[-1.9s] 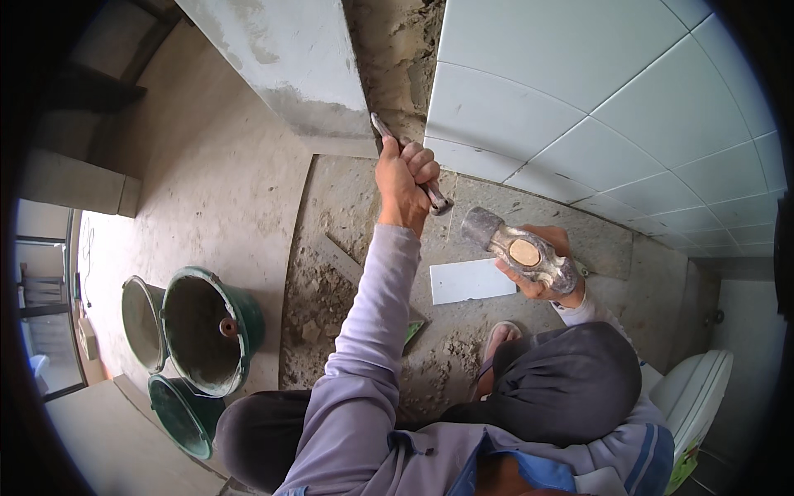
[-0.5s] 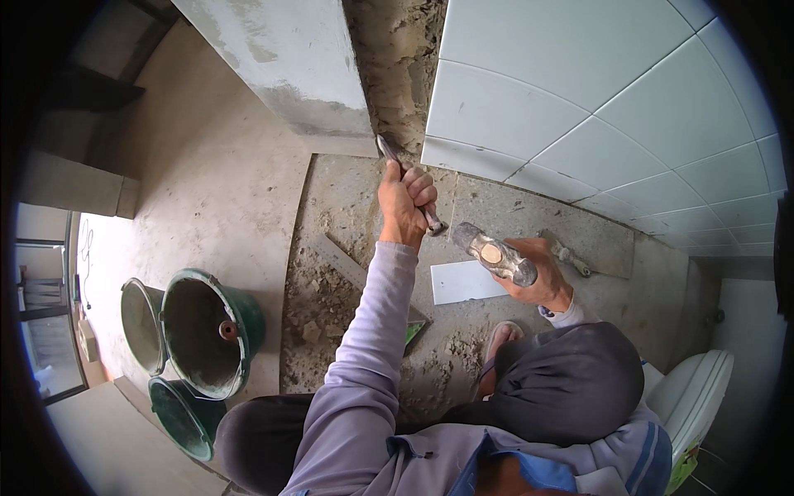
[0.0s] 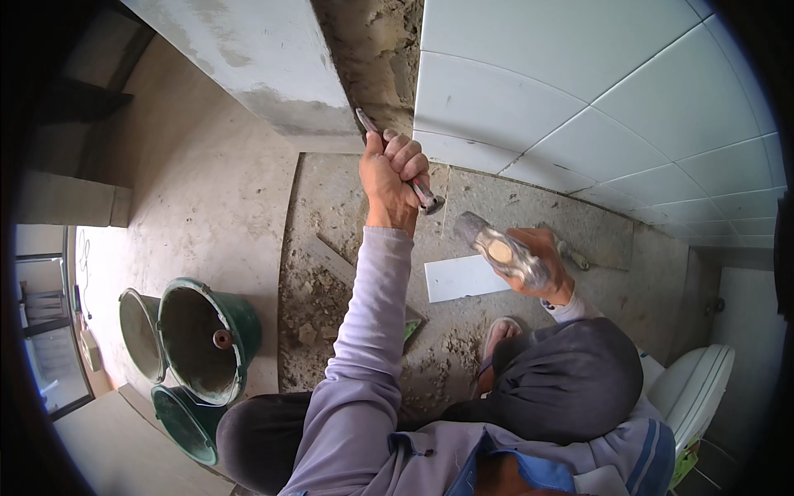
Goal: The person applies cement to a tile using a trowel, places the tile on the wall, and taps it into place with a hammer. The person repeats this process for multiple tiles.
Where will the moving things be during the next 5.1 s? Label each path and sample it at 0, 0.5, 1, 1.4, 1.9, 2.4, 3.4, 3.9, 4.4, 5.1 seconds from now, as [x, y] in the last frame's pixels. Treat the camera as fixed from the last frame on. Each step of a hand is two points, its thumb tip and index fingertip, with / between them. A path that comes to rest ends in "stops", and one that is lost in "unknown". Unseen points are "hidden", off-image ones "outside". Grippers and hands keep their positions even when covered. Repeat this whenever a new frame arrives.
steel chisel: [399, 161] [387, 192] [390, 237] [383, 244] stops
ball-peen hammer: [501, 252] [501, 272] [567, 311] stops
white rectangular tile: [466, 278] [466, 278] [466, 278] [486, 279] [482, 283] [383, 126] [385, 91] [387, 100] [385, 88] [387, 78]
left hand: [370, 131]/[388, 137] [381, 173]/[391, 187] [405, 241]/[391, 226] [446, 301]/[450, 255] [449, 282]/[444, 263] [393, 142]/[389, 148] [403, 107]/[395, 118] [398, 108]/[391, 118] [405, 99]/[388, 115] [412, 99]/[394, 115]
right hand: [497, 266]/[503, 252] [507, 282]/[520, 276] [568, 356]/[577, 350] [557, 344]/[568, 334] [513, 275]/[522, 263] [415, 105]/[432, 88] [394, 41]/[406, 39] [399, 28]/[391, 26] [379, 17]/[376, 16] [392, 28]/[393, 32]

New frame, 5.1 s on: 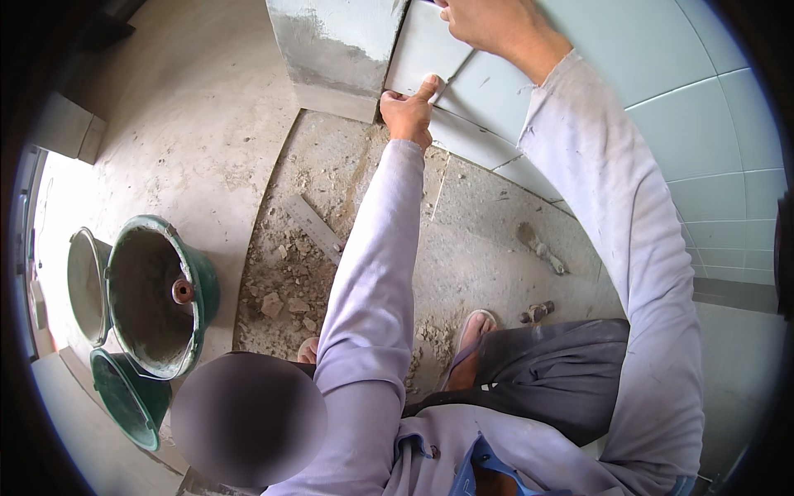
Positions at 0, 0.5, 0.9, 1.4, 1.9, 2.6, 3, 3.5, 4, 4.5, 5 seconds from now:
steel chisel: [359, 224] [359, 224] [359, 224] [335, 201] [397, 127] [411, 111] [405, 105] [413, 106] [412, 99] [410, 108] [417, 118]
ball-peen hammer: [537, 314] [537, 314] [537, 314] [530, 311] [537, 302] [544, 230] [493, 209] [516, 207] [483, 174] [505, 219] [514, 231]
white rectangular tile: [429, 47] [484, 208] [458, 266] [446, 277] stops
left hand: [431, 78]/[405, 92] [430, 215]/[426, 217] [376, 210]/[369, 197] [362, 188]/[355, 195] [411, 94]/[418, 104] [422, 86]/[425, 90] [418, 80]/[418, 81] [426, 71]/[433, 80] [421, 66]/[425, 74] [417, 67]/[429, 79] [428, 71]/[439, 83]
right hand: [459, 3]/[458, 7] [534, 202]/[537, 198] [493, 268]/[492, 266] [540, 314]/[543, 316] [523, 331]/[537, 326] [514, 237]/[526, 234] [473, 225]/[479, 221] [495, 234]/[505, 220] [489, 217]/[493, 197] [493, 241]/[505, 225] [493, 236]/[504, 222]

